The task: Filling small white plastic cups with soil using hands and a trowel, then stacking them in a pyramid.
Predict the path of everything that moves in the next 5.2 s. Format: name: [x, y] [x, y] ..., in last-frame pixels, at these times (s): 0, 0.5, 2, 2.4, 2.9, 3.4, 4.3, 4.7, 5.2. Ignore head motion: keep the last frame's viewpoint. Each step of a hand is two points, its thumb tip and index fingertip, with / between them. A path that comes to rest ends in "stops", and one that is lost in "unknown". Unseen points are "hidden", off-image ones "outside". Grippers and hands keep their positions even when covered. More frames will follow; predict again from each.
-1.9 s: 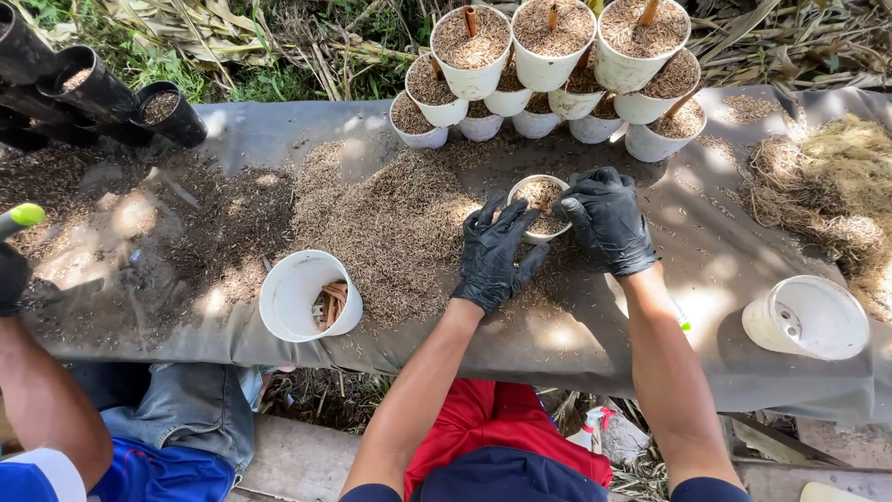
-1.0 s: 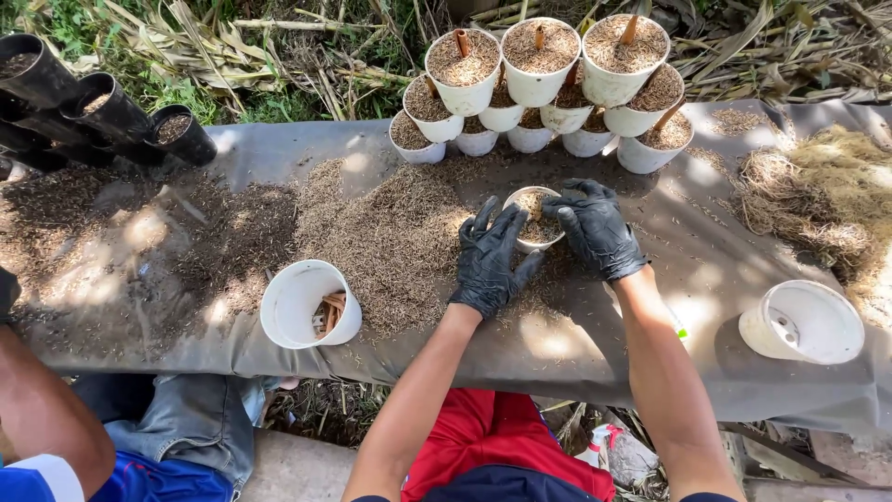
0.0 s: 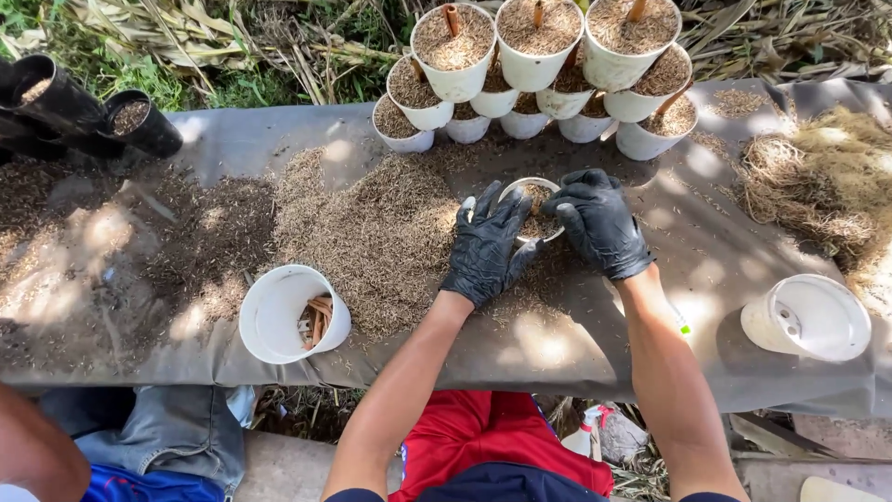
left hand: [535, 245]/[528, 199] [529, 238]/[527, 199] [529, 242]/[526, 231] [526, 241]/[528, 210] [533, 250]/[526, 213] [536, 246]/[526, 199] [538, 252]/[525, 210] [547, 255]/[534, 197] [539, 254]/[523, 205]
right hand: [561, 206]/[550, 209] [554, 203]/[543, 207] [555, 211]/[563, 227] [563, 212]/[564, 226] [537, 232]/[541, 240] [559, 212]/[552, 211] [582, 214]/[559, 210] [560, 203]/[533, 193] [552, 221]/[538, 200]

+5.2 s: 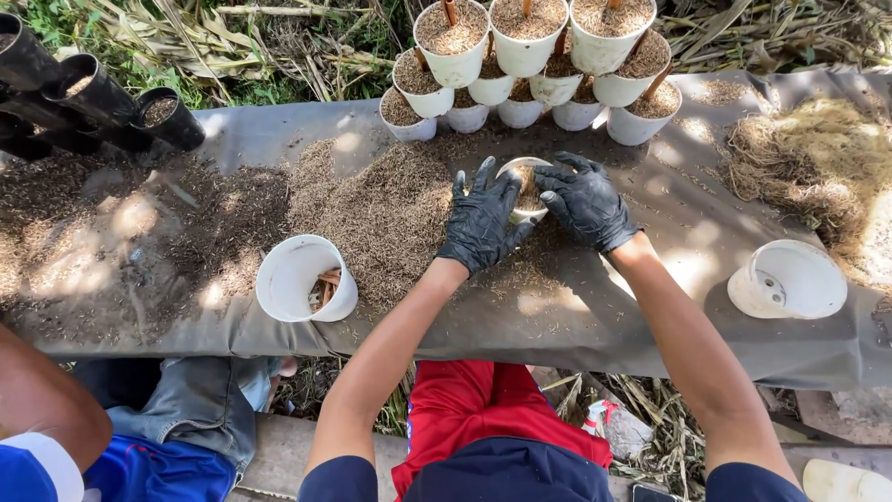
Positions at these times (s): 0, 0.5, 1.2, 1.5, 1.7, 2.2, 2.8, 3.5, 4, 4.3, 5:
left hand: [533, 227]/[518, 183] [529, 227]/[520, 180] [523, 238]/[512, 188] [520, 242]/[511, 206] [526, 241]/[517, 211] [531, 239]/[522, 217] [530, 241]/[519, 213] [527, 235]/[520, 203] [531, 234]/[518, 198] [528, 233]/[521, 193] [525, 227]/[520, 174]
right hand: [543, 194]/[531, 176] [544, 200]/[540, 183] [534, 223]/[543, 198] [546, 220]/[556, 197] [540, 221]/[547, 204] [533, 225]/[536, 209] [537, 228]/[543, 206] [530, 229]/[537, 200] [532, 231]/[537, 201] [533, 228]/[539, 191] [530, 226]/[535, 191]

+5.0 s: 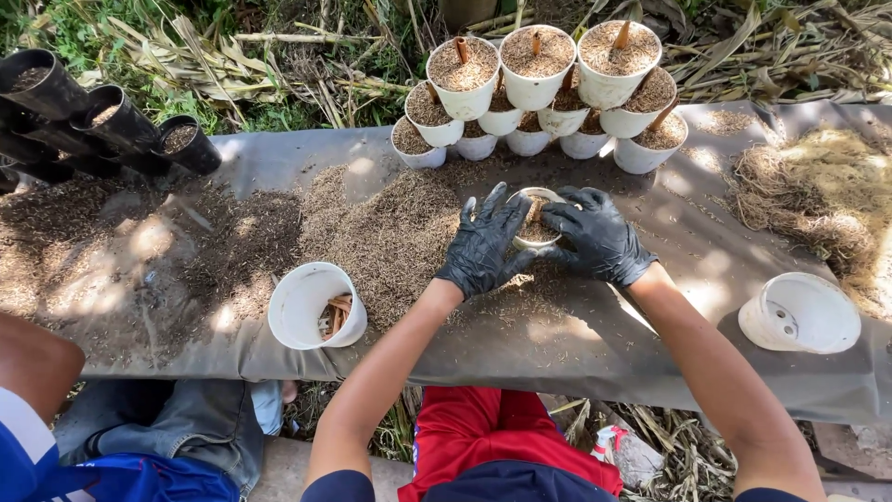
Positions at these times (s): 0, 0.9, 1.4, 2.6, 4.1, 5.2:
left hand: [534, 255]/[529, 203] [536, 258]/[522, 218] [541, 253]/[525, 214] [536, 272]/[524, 218] [516, 248]/[520, 240] [535, 254]/[528, 235]

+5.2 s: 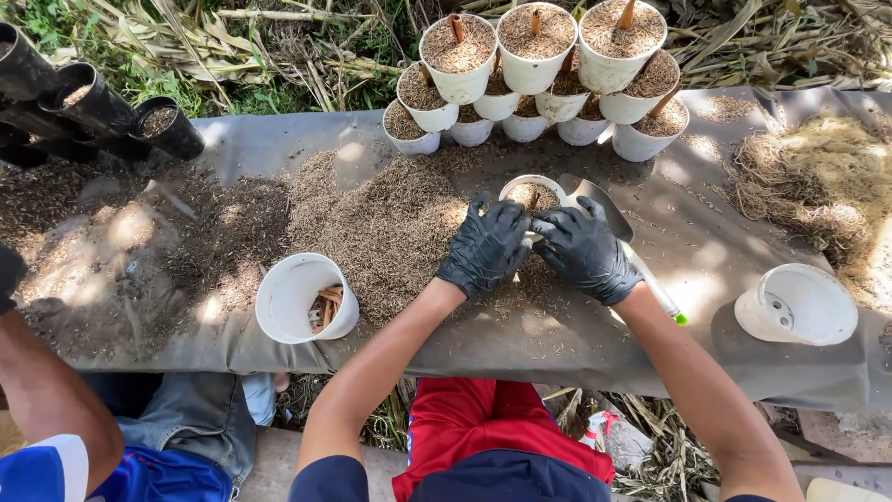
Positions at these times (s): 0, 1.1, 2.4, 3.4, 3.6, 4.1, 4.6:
left hand: [531, 245]/[524, 225] [534, 246]/[526, 201] [530, 244]/[519, 205] [530, 249]/[528, 210] [530, 252]/[528, 208] [536, 248]/[526, 195] [528, 251]/[528, 194]
right hand: [538, 248]/[533, 221] [541, 239]/[539, 195] [541, 242]/[547, 214] [535, 237]/[541, 209] [532, 239]/[537, 209] [521, 239]/[537, 203] [537, 236]/[540, 196]

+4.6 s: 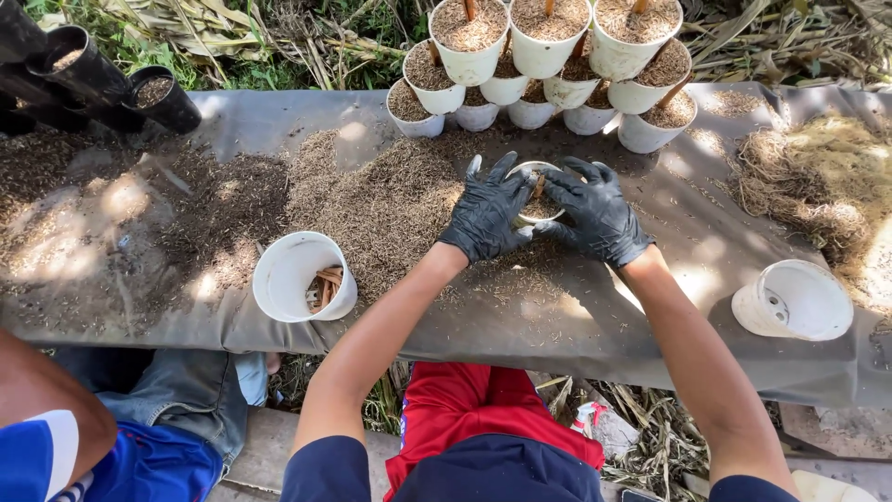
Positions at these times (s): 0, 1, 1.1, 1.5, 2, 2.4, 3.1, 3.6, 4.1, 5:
garden trowel with green-accented handle: hidden [630, 236] [630, 236] [630, 236] [630, 236] [630, 236] [630, 236] [630, 236] [624, 232] [613, 226]
left hand: [531, 238]/[533, 180] [521, 234]/[522, 199] [522, 235]/[521, 201] [526, 228]/[525, 204] [528, 234]/[533, 201] [529, 229]/[530, 214] [522, 217]/[522, 216] [525, 231]/[527, 216] [530, 234]/[529, 179] [528, 228]/[501, 157]
right hand: [541, 224]/[545, 183] [544, 226]/[553, 198] [544, 227]/[553, 196] [554, 216]/[560, 207] [539, 231]/[538, 202] [538, 222]/[547, 213] [535, 221]/[542, 213] [536, 225]/[544, 217] [546, 233]/[548, 179] [603, 244]/[629, 210]

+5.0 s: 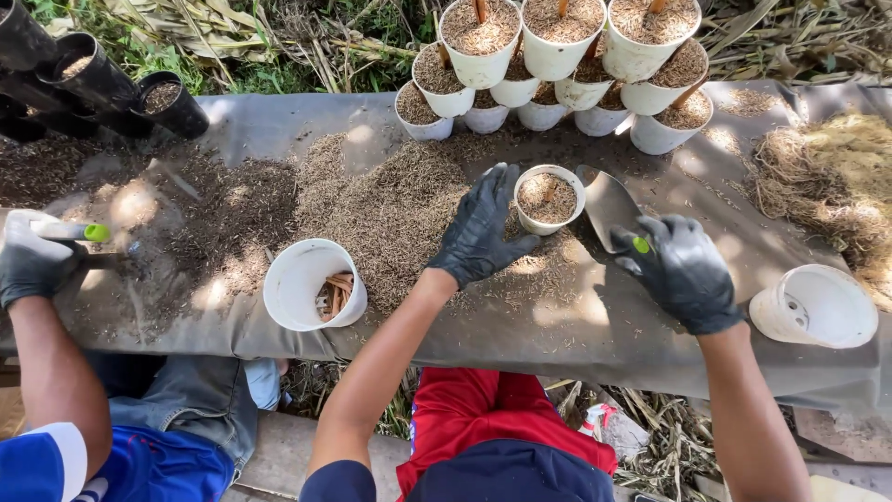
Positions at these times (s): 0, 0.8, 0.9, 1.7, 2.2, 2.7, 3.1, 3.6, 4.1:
white plastic cup with soil and a cutting: [548, 199] [490, 271] [503, 293] [507, 298] [507, 298] [509, 298] [511, 278] [543, 223] [543, 227]
garden trowel with green-accented handle: [627, 234] [655, 296] [651, 300] [547, 248] [559, 242] [568, 240] [619, 231] [650, 228] [643, 224]
left hand: [541, 237]/[513, 166] [512, 308]/[459, 228] [523, 325]/[475, 250] [472, 219]/[465, 188] [470, 295]/[457, 230] [522, 339]/[475, 251] [527, 306]/[475, 231] [562, 251]/[513, 185] [560, 256]/[517, 184]
right hand: [618, 253]/[644, 219] [718, 345]/[725, 306] [722, 352]/[726, 310] [593, 273]/[596, 253] [605, 263]/[612, 241] [620, 267]/[631, 246] [687, 268]/[691, 237] [733, 260]/[735, 226] [722, 253]/[724, 220]

